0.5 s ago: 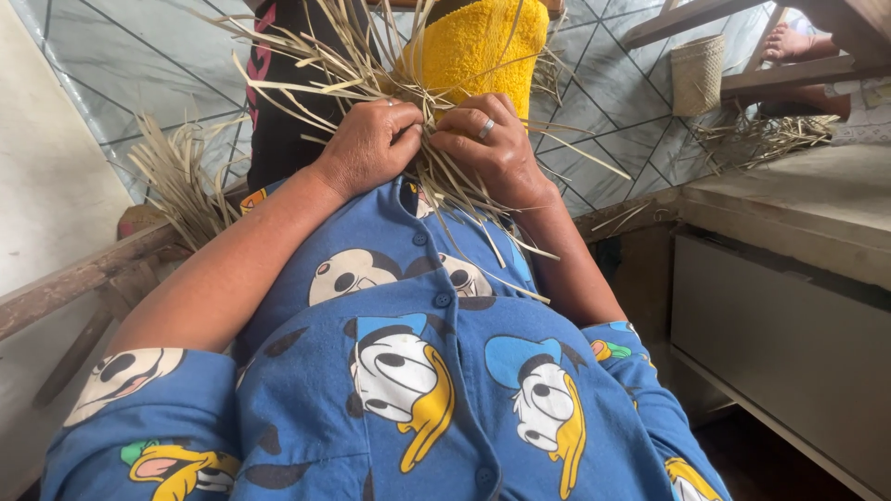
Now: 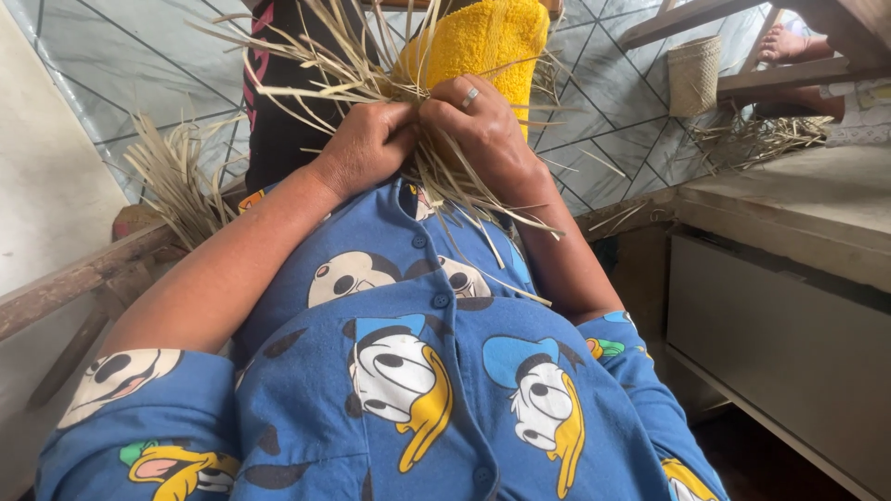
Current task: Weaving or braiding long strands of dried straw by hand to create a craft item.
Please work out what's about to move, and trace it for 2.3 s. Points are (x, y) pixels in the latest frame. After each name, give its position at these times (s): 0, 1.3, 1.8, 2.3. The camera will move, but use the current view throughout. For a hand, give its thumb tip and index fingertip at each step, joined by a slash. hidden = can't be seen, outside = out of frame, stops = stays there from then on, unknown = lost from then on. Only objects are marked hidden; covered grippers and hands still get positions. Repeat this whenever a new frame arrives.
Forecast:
left hand: (418, 130)/(413, 141) (438, 132)/(436, 133) (437, 142)/(432, 146) (428, 123)/(419, 132)
right hand: (423, 113)/(425, 111) (431, 90)/(455, 90) (432, 111)/(433, 91) (443, 141)/(446, 131)

